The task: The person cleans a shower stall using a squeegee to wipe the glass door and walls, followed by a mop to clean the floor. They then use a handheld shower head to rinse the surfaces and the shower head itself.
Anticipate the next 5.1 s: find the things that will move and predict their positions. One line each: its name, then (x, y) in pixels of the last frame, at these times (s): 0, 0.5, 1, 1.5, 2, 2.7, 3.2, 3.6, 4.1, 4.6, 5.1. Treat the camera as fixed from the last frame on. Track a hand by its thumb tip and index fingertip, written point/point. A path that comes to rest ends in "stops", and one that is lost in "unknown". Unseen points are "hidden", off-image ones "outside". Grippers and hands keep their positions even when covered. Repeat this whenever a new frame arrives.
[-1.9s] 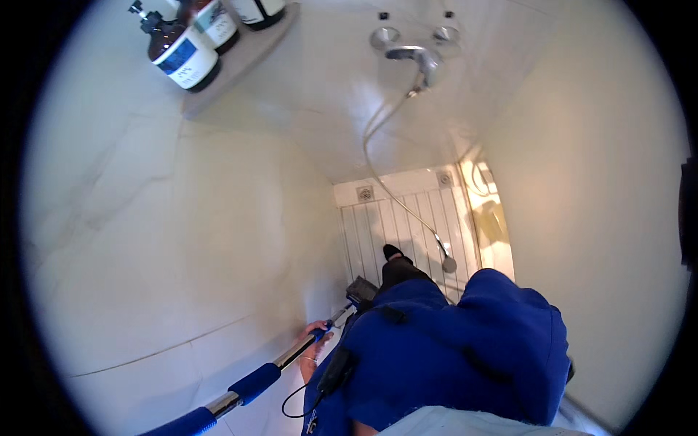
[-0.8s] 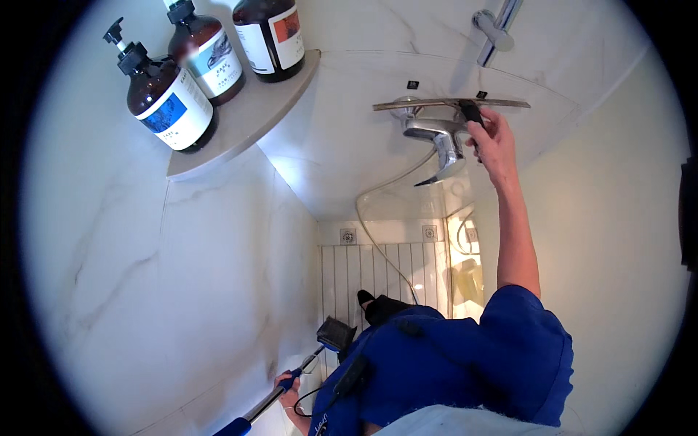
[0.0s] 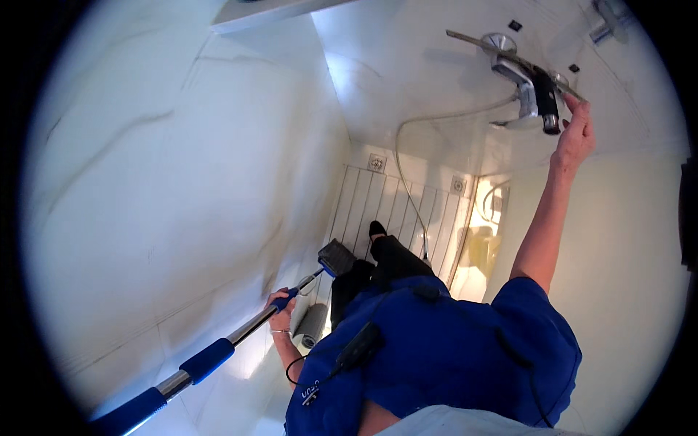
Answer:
metal squeegee with black handle: (539, 78) (522, 52) stops
chrome handheld shower head with hose: (425, 258) (425, 258) (425, 258) (430, 263) (448, 252) (436, 244) (390, 205) (366, 120) (367, 138) (486, 95) (585, 199)
left hand: (296, 299)/(286, 295) (294, 302)/(285, 296) (273, 310)/(270, 313) (276, 303)/(280, 310) (291, 301)/(295, 304) (419, 273)/(410, 270) (383, 196)/(386, 191) (351, 149)/(351, 132) (387, 222)/(398, 200) (314, 301)/(313, 301) (440, 123)/(439, 118)
right hand: (582, 104)/(567, 99) (501, 218)/(499, 218) (428, 117)/(433, 110) (418, 155)/(416, 158) (414, 152)/(410, 155) (477, 82)/(462, 94) (463, 144)/(460, 151) (470, 155)/(481, 159) (380, 117)/(383, 120) (443, 129)/(449, 131) (555, 191)/(557, 199)

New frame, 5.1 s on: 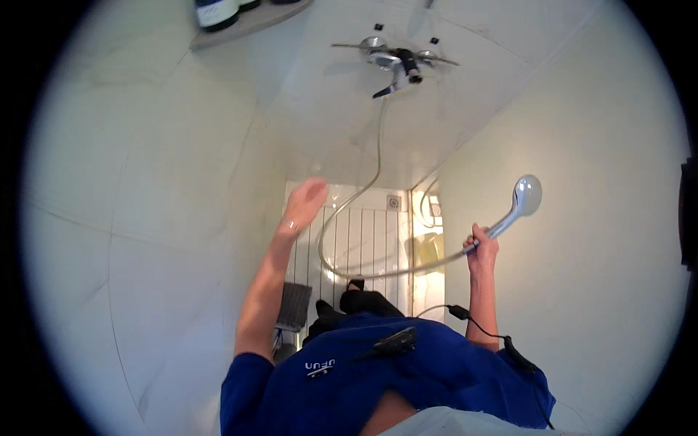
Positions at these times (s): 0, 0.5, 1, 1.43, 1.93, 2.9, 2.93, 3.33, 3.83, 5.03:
metal squeegee with black handle: (405, 57) (405, 57) (382, 51) (368, 59) (378, 62) (330, 60) (331, 61) (351, 94) (357, 129) (418, 209)
chrome handheld shower head with hose: (521, 202) (525, 228) (624, 98) hidden hidden hidden hidden hidden hidden (417, 407)
left hand: (323, 191)/(323, 185) (386, 109)/(378, 109) (383, 81)/(383, 61) (371, 97)/(369, 88) (368, 105)/(368, 108) (356, 93)/(357, 86) (356, 92)/(357, 86) (352, 136)/(350, 139) (368, 165)/(367, 154) (386, 229)/(392, 229)
right hand: (476, 225)/(481, 232) (485, 247)/(489, 251) (589, 132)/(594, 149) unknown

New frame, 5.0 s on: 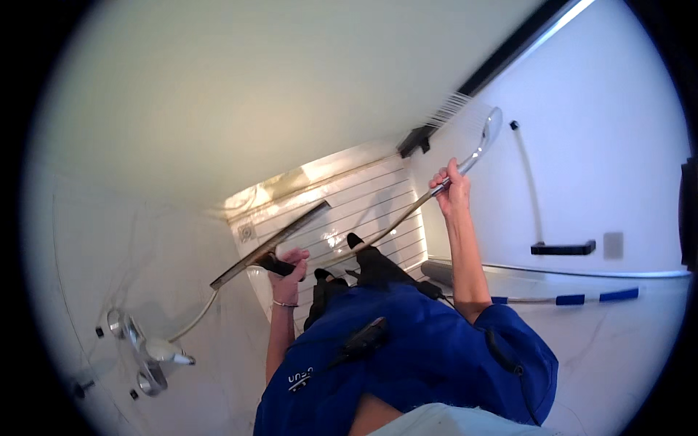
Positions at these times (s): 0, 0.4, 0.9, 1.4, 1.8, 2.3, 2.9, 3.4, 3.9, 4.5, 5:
metal squeegee with black handle: (267, 254) (319, 220) (310, 194) (262, 231) (262, 223) (303, 196) (289, 194) (290, 147) (294, 164) (309, 180) (306, 196)
chrome handheld shower head with hose: (487, 133) hidden hidden hidden hidden outside hidden hidden hidden hidden (660, 189)
left hand: (303, 261)/(299, 255) (345, 239)/(345, 231) (346, 214)/(350, 212) (311, 236)/(310, 229) (317, 227)/(314, 216) (341, 226)/(344, 222) (326, 218)/(336, 214) (301, 191)/(328, 192) (291, 224)/(305, 230) (294, 227)/(292, 230) (305, 237)/(299, 240)
right hand: (457, 155)/(452, 166) (648, 92)/(637, 98) unknown

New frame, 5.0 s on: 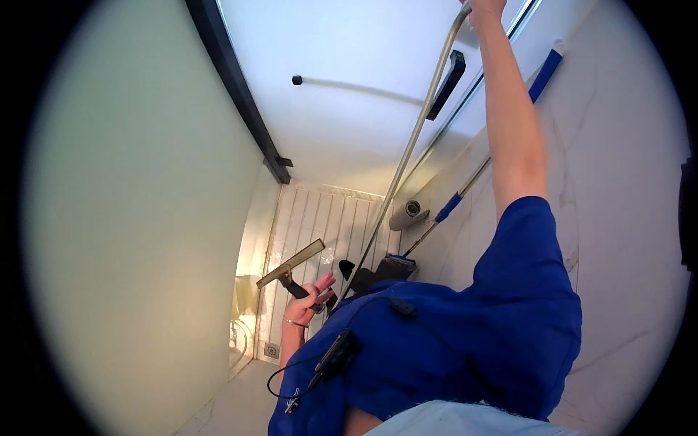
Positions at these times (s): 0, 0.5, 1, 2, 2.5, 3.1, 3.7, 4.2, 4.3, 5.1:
metal squeegee with black handle: (287, 271) (279, 293) (276, 308) (309, 251) (310, 304) (308, 308) (289, 320) (301, 341) (311, 349) (355, 326)
chrome handheld shower head with hose: (467, 9) (512, 83) (448, 70) (366, 124) (403, 153) (394, 154) (316, 113) (281, 170) (269, 191) (86, 310)
left hand: (315, 292)/(314, 297) (305, 309)/(307, 309) (304, 318)/(305, 320) (340, 267)/(339, 269) (341, 313)/(340, 318) (340, 316)/(338, 321) (324, 318)/(324, 323) (325, 322)/(329, 326) (328, 324)/(332, 326) (341, 306)/(344, 303)
right hand: outside (470, 94)/(473, 103) (412, 101)/(415, 114) (359, 127)/(360, 139) (387, 166)/(391, 174) (382, 171)/(388, 178) (324, 129)/(332, 141) (287, 185)/(302, 191) (281, 212)/(292, 215) (128, 325)/(139, 324)

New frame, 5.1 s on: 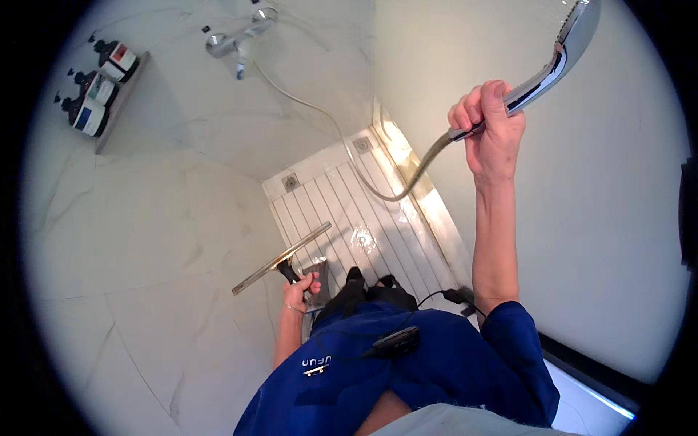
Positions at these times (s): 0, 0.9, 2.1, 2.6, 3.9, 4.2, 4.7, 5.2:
metal squeegee with black handle: (284, 262) (285, 282) (315, 289) (334, 287) (370, 265) (372, 264) (381, 276) (376, 281)
chrome handheld shower head with hose: (567, 46) outside (231, 229) (237, 270) (301, 283) (286, 250) (316, 260) (302, 254)
left hand: (309, 274)/(308, 278) (315, 275)/(316, 279) (314, 280)/(327, 270) (331, 283)/(331, 268) (364, 261)/(365, 252) (372, 264)/(372, 253) (380, 275)/(380, 265) (376, 279)/(376, 269)
right hand: (503, 87)/(491, 102) outside (254, 213)/(249, 201) (261, 244)/(257, 235) (309, 251)/(302, 242) (298, 226)/(291, 218) (320, 233)/(314, 226) (314, 225)/(308, 216)

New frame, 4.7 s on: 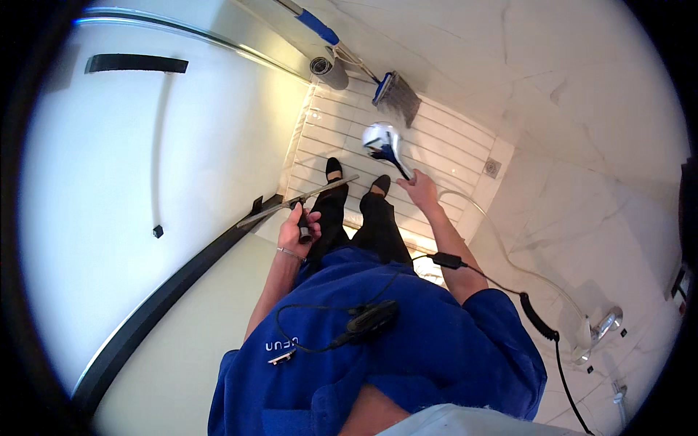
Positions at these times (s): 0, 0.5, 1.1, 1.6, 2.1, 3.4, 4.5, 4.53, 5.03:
metal squeegee with black handle: (298, 202) (297, 196) (286, 179) (295, 125) (298, 85) (295, 83) (292, 76) (292, 76) (302, 76)
chrome handheld shower head with hose: (384, 145) (404, 141) (387, 142) (380, 111) (370, 106) (357, 109) (372, 104) (371, 105) (430, 136)
left hand: (299, 203)/(307, 211) (299, 198)/(307, 206) (294, 183)/(299, 189) (303, 134)/(303, 142) (305, 92)/(305, 101) (307, 90)/(305, 99) (298, 79)/(297, 88) (299, 79)/(298, 88) (308, 79)/(306, 89)
right hand: (399, 180)/(412, 178) (410, 184)/(424, 187) (400, 182)/(411, 181) (386, 158)/(398, 159) (368, 153)/(381, 157) (353, 156)/(367, 162) (371, 150)/(383, 156) (371, 150)/(384, 156) (408, 173)/(416, 184)

